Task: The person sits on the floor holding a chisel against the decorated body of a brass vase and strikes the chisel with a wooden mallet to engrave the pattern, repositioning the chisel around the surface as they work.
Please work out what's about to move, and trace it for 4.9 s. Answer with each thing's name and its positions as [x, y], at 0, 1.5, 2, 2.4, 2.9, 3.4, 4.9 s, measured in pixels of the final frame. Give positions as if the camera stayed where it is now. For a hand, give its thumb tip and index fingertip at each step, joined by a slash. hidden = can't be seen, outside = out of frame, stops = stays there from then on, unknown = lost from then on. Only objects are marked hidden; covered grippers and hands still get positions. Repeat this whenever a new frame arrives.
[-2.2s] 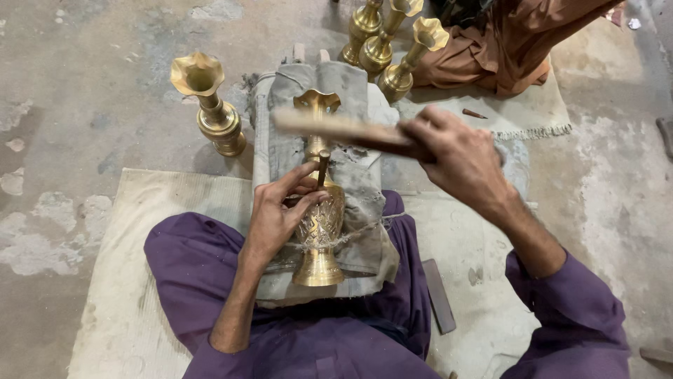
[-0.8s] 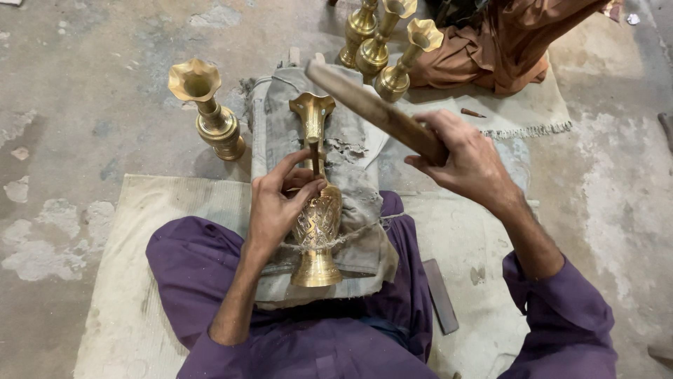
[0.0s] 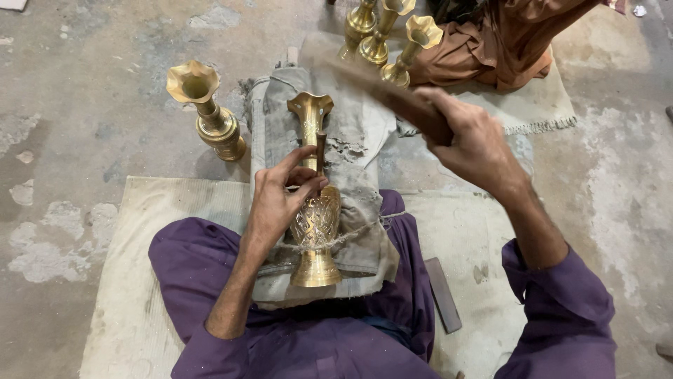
wooden mallet stick: [391, 98] [385, 179] [406, 164] [405, 150] [410, 147] [413, 168] [409, 146]
small metal chisel: [320, 158] [316, 188] [317, 185] [317, 185] [318, 183] [309, 180] [314, 179]
left hand: [325, 182]/[318, 149] [319, 208]/[311, 177] [321, 205]/[315, 176] [321, 205]/[313, 175] [319, 206]/[313, 176] [315, 198]/[305, 167] [318, 200]/[309, 168]
right hand: [433, 138]/[419, 98] [410, 207]/[403, 169] [429, 176]/[415, 143] [422, 175]/[408, 144] [430, 179]/[412, 148] [441, 191]/[421, 150] [432, 158]/[414, 124]

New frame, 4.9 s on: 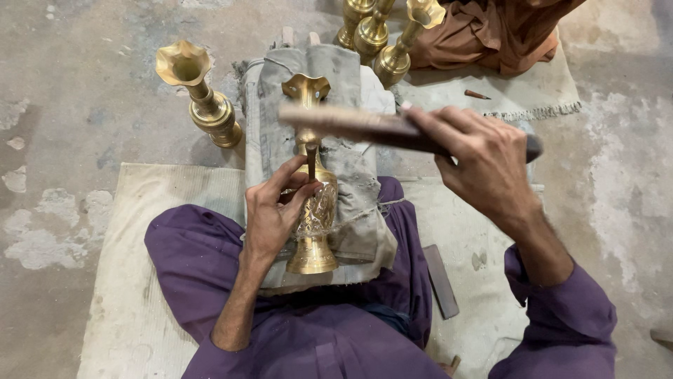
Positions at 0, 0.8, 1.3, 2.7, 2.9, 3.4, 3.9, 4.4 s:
wooden mallet stick: [408, 132] [412, 132] [413, 139] [421, 98] [418, 122] [423, 136] [418, 158] [431, 144]
small metal chisel: [311, 165] [314, 163] [314, 163] [318, 159] [317, 160] [314, 159] [323, 158] [326, 159]
left hand: [315, 187]/[305, 154] [317, 188]/[307, 156] [315, 185]/[307, 152] [316, 182]/[313, 146] [319, 184]/[314, 151] [319, 182]/[310, 150] [324, 180]/[321, 147] [321, 181]/[324, 147]
right hand: [431, 144]/[414, 108] [436, 144]/[417, 109] [434, 147]/[414, 115] [440, 156]/[437, 108] [440, 148]/[432, 104] [441, 151]/[424, 111] [439, 173]/[414, 138] [449, 158]/[437, 119]

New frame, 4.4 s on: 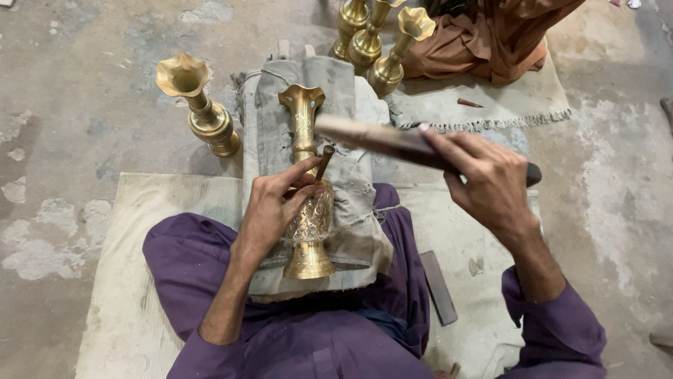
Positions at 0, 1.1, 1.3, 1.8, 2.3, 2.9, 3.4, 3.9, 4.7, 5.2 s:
wooden mallet stick: [425, 151] [427, 151] [422, 157] [414, 157] [418, 152] [419, 113] [424, 126] [421, 135] [423, 134] [418, 139]
right hand: [442, 165]/[430, 126] [439, 161]/[419, 128] [440, 168]/[421, 131] [441, 185]/[419, 140] [430, 172]/[416, 136] [436, 152]/[430, 105] [437, 156]/[431, 111] [437, 161]/[427, 118] [434, 165]/[430, 122] [432, 169]/[426, 125]

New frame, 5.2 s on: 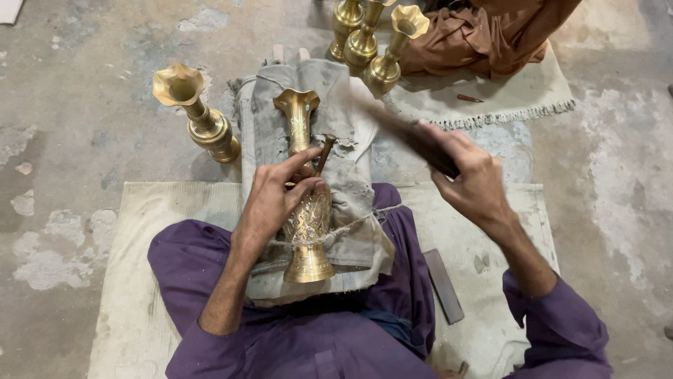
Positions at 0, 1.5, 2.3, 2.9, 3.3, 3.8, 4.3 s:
wooden mallet stick: [415, 138] [421, 143] [418, 129] [412, 180] [423, 142] [420, 148] [418, 152]
left hand: [320, 183]/[318, 145] [325, 178]/[334, 145] [325, 178]/[325, 143] stops
right hand: [431, 167]/[422, 123] [437, 170]/[431, 129] [427, 162]/[428, 117] [428, 187]/[400, 162] [440, 164]/[426, 125] [439, 168]/[419, 128] [434, 173]/[422, 132]

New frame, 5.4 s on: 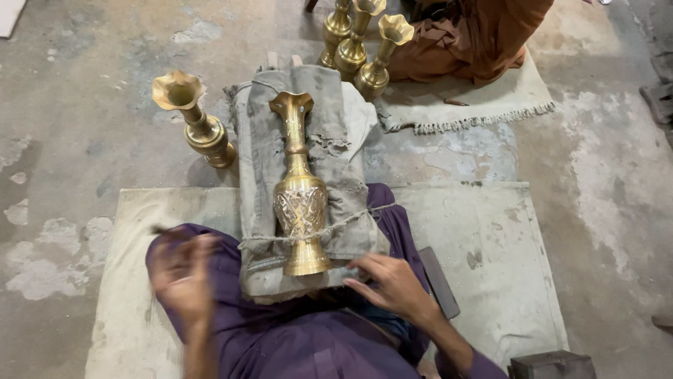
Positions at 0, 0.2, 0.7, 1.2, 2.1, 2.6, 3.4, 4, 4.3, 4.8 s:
wooden mallet stick: hidden hidden hidden hidden hidden [400, 295] [402, 211] [416, 210] [434, 208] [433, 210]
small metal chisel: [173, 235] [269, 225] [254, 215] [251, 222] [318, 184] [334, 198] [339, 198] stops
left hand: [202, 240]/[182, 229] [287, 235]/[271, 216] [278, 219]/[254, 206] [275, 226]/[253, 214] [314, 207]/[318, 169] [321, 215]/[336, 189] [324, 217]/[340, 190] stops
right hand: [349, 284]/[352, 269] [330, 270]/[338, 258] [324, 264]/[338, 262] [324, 278]/[334, 272] [354, 320]/[362, 314] [407, 311]/[408, 277] [413, 226]/[419, 211] [417, 226]/[424, 214] stops

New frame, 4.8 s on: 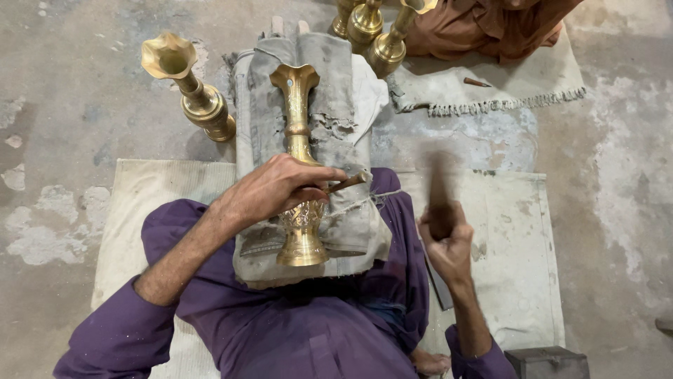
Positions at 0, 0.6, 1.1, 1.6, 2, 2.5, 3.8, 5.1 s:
wooden mallet stick: [441, 200] [441, 194] [431, 202] [439, 201] [420, 204] [417, 203] [424, 203] [450, 189]
right hand: [419, 219]/[427, 207] [422, 219]/[432, 207] [425, 222]/[431, 208] [423, 221]/[428, 206] [426, 224]/[431, 208] [431, 224]/[433, 207] [433, 221]/[435, 203] [428, 215]/[430, 190]

